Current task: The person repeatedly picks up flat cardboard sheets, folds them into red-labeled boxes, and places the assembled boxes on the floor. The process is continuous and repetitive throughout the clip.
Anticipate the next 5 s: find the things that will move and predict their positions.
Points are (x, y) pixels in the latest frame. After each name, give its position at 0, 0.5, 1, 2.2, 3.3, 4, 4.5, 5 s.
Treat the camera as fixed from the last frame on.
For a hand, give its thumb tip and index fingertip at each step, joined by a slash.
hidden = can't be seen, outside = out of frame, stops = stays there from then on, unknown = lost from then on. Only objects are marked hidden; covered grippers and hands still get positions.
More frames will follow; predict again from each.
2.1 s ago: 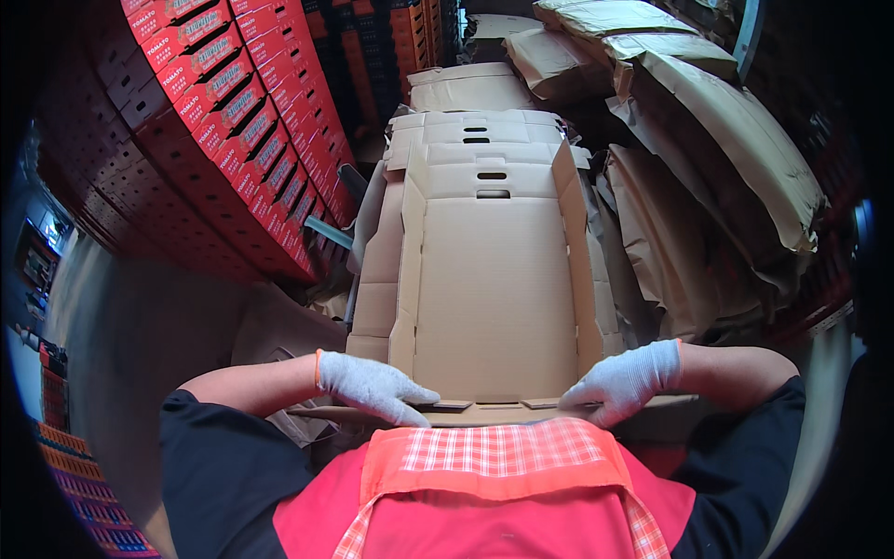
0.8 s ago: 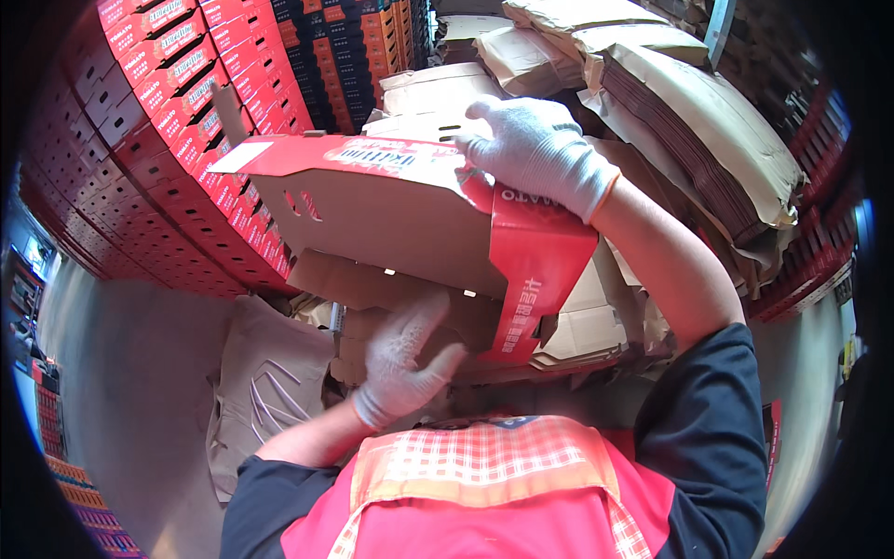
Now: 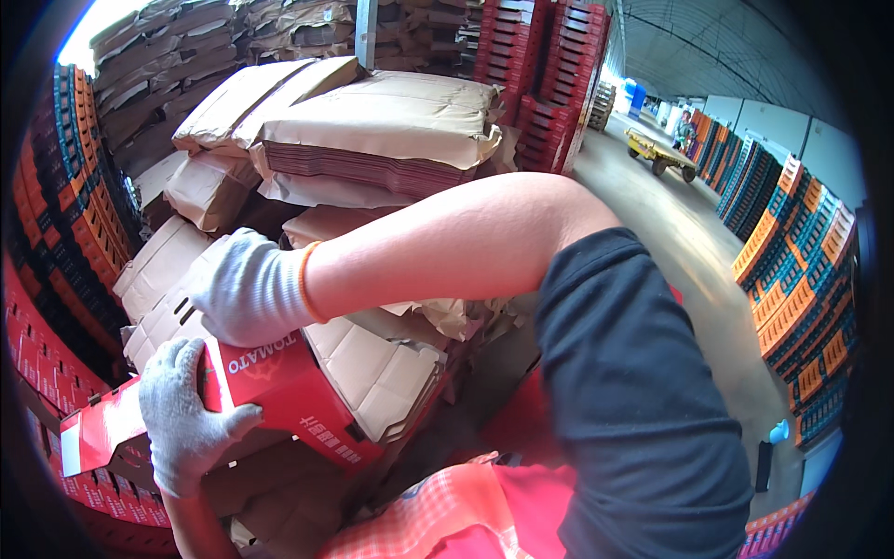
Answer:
red tomato cardboard box: (237, 419) (223, 443) (231, 384) (205, 325) (263, 406) (283, 439) (268, 392) (222, 441)
left hand: (268, 414)/(203, 351) (145, 451)/(118, 352) (280, 504)/(211, 469) (350, 382)/(260, 346) (268, 502)/(258, 494) (309, 540)/(301, 538) (275, 503)/(247, 477) (378, 466)/(354, 439)
right hand: (228, 328)/(235, 312) (210, 437)/(190, 396) (312, 361)/(317, 365) (191, 409)/(167, 397) (376, 416)/(325, 394) (422, 399)/(382, 399) (337, 326)/(308, 320) (196, 383)/(160, 347)

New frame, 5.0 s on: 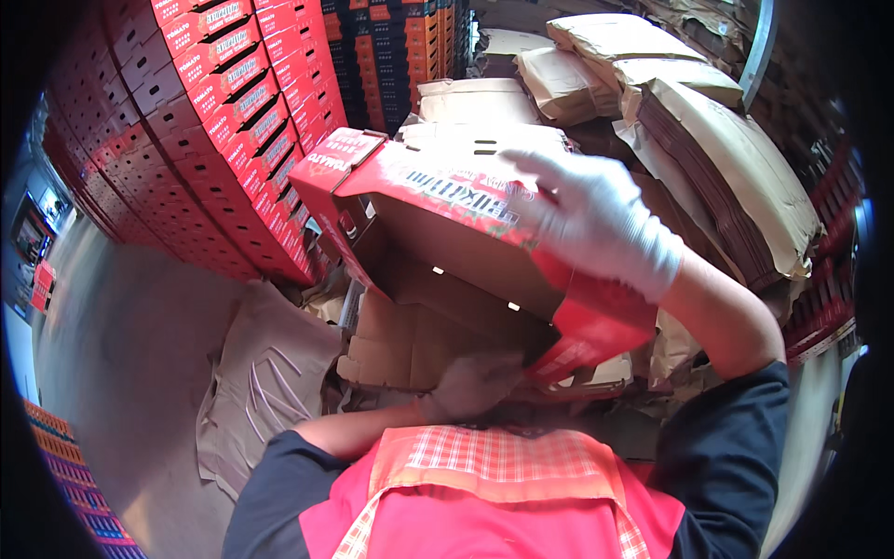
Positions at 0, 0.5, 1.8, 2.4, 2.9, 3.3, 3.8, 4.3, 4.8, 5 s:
red tomato cardboard box: (461, 252) (462, 258) (561, 221) (553, 188) (469, 176) (400, 250) (788, 444) hidden hidden (774, 511)
left hand: (524, 392)/(532, 357) (603, 285)/(568, 212) (539, 355)/(573, 243) (650, 357)/(583, 210) (558, 353)/(525, 270) (385, 359)/(350, 314) (528, 442)/(550, 426) (647, 551)/(670, 546) outside (723, 499)/(764, 465)
right hand: (511, 196)/(503, 145) (627, 167)/(631, 168) (558, 282)/(553, 290) (610, 254)/(634, 249) (422, 264)/(420, 230) (472, 353)/(455, 293) (632, 530)/(718, 481) outside/(746, 537) (680, 550)/(727, 530) outside/(732, 551)

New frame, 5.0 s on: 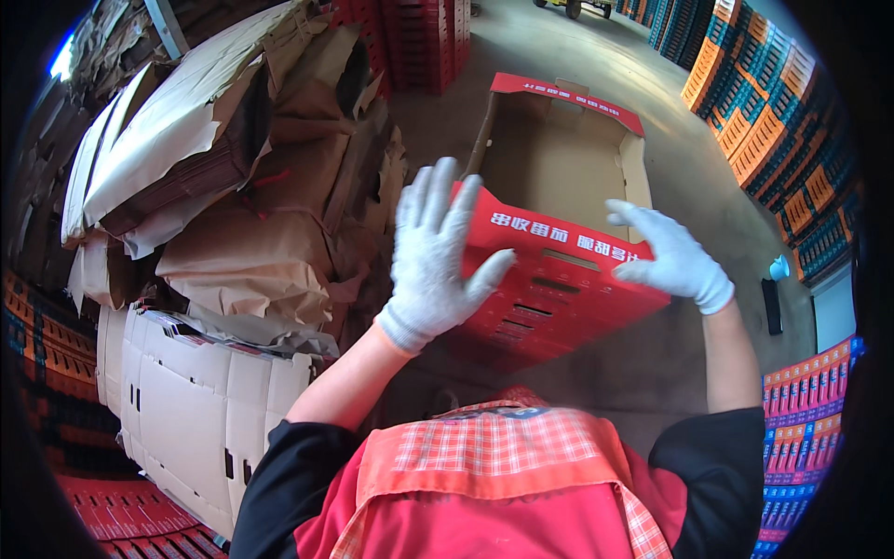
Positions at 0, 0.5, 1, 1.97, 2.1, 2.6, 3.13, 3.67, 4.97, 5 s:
red tomato cardboard box: (556, 182) (511, 154) (521, 92) (528, 59) (524, 52) (506, 32) (498, 34) (498, 34) hidden hidden
red tomato cardboard box: (189, 419) (189, 419) (189, 419) (189, 419) (189, 419) (189, 419) (189, 419) (189, 419) (213, 426) (208, 428)
stack of red tomato boxes: (528, 319) (504, 304) (498, 217) (521, 177) (521, 162) (500, 119) (487, 119) stops
left hand: (501, 254)/(471, 180) (508, 239)/(500, 190) (461, 80)/(449, 77) (433, 124)/(441, 136) (432, 113)/(435, 121) (426, 56)/(422, 66) (465, 136)/(465, 138) (294, 427)/(274, 421) (231, 505)/(204, 501) (239, 526)/(210, 519)
right hand: (613, 274)/(617, 201) (620, 254)/(627, 234) (466, 118)/(494, 90) (578, 220)/(580, 210) (574, 210)/(574, 201) (547, 149)/(550, 142) (537, 236)/(533, 237) (376, 317)/(367, 322) (224, 360)/(200, 357) (217, 323)/(194, 327)

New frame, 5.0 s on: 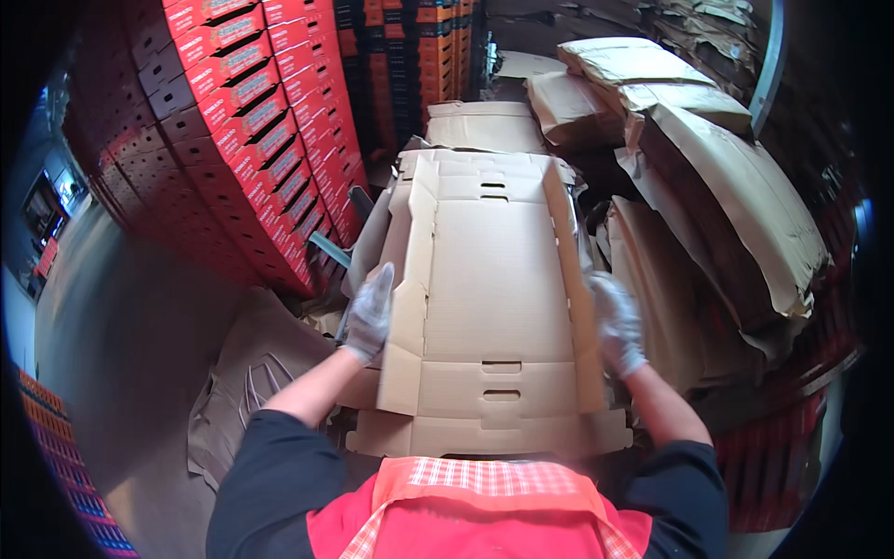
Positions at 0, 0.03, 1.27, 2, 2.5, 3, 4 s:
red tomato cardboard box: (496, 286) (497, 283) (496, 278) (437, 288) (443, 284) (425, 283) (549, 214)
left hand: (415, 308)/(414, 276) (389, 314)/(396, 284) (413, 312)/(403, 288) (503, 402)/(492, 348) (549, 312)/(533, 224) (540, 232)/(515, 158) (619, 348)/(610, 247)
right hand: (587, 316)/(585, 288) (621, 307)/(617, 283) (574, 306)/(576, 284) (492, 208)/(503, 183) (585, 204)/(592, 213) (501, 219)/(510, 196) (660, 221)/(653, 206)

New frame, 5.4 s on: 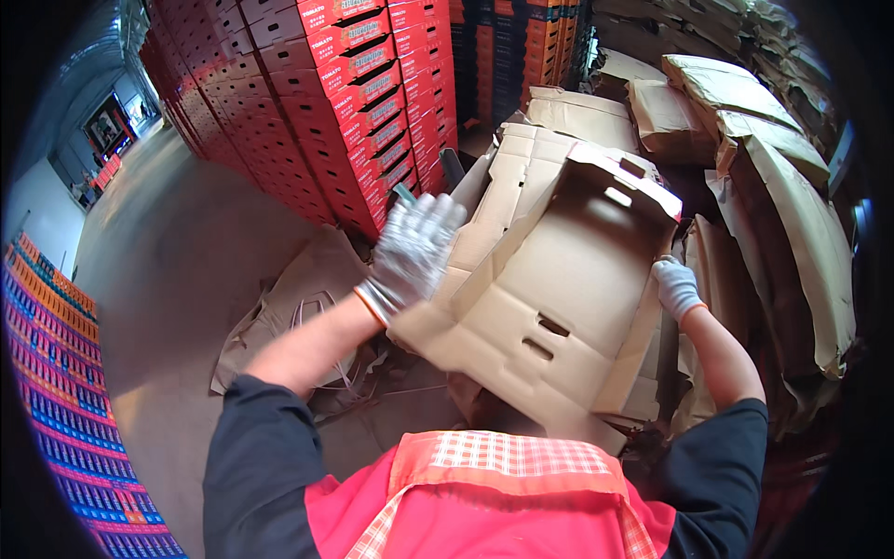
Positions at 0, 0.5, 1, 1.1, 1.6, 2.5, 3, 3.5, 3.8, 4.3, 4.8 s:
red tomato cardboard box: (566, 273) (590, 261) (565, 313) (580, 284) (592, 261) (534, 269) (533, 261) (543, 266) (563, 237) (661, 222) (640, 223)
left hand: (450, 262)/(465, 217) (521, 274)/(501, 265) (431, 371)/(466, 363) (455, 315)/(485, 284) (500, 266)/(494, 240) (643, 306)/(628, 218) (646, 310)/(618, 238) (551, 231)/(568, 195) (411, 317)/(453, 245) (701, 360)/(721, 256) (684, 379)/(666, 255)
right hand: (658, 284)/(654, 275) (632, 324)/(650, 296) (623, 447)/(611, 405) (636, 397)/(634, 343) (659, 297)/(653, 285) (643, 200)/(656, 176) (644, 206)/(659, 216) (601, 235)/(600, 174) (671, 259)/(664, 255) (737, 257)/(739, 235) (668, 274)/(673, 258)

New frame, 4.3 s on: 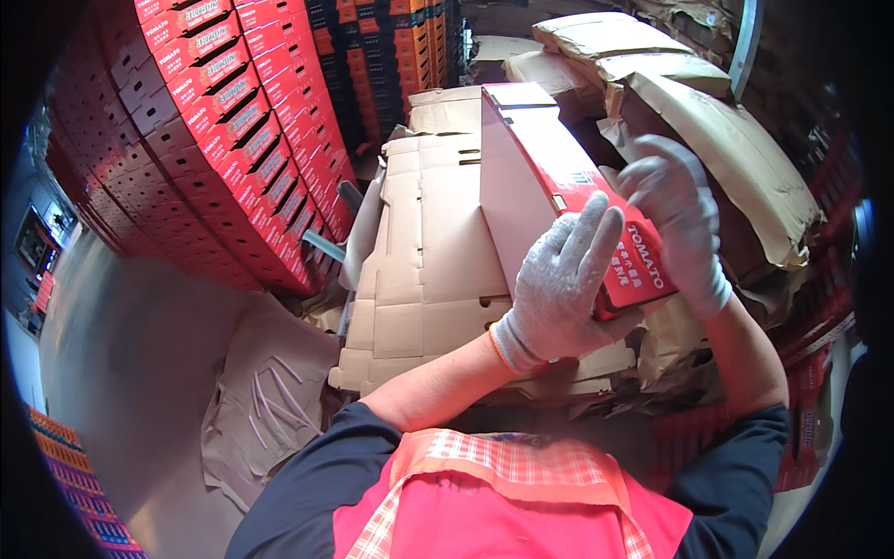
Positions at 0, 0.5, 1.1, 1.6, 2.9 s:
red tomato cardboard box: (545, 196) (525, 204) (540, 203) (420, 280) hidden
left hand: (634, 314)/(613, 210) (622, 338)/(561, 226) (609, 340)/(572, 253) (342, 445)/(316, 427) (291, 549)/(290, 543)
right hand: (642, 200)/(638, 177) (568, 244)/(567, 227) (487, 257)/(464, 244) (467, 379)/(440, 323) (356, 505)/(358, 499)

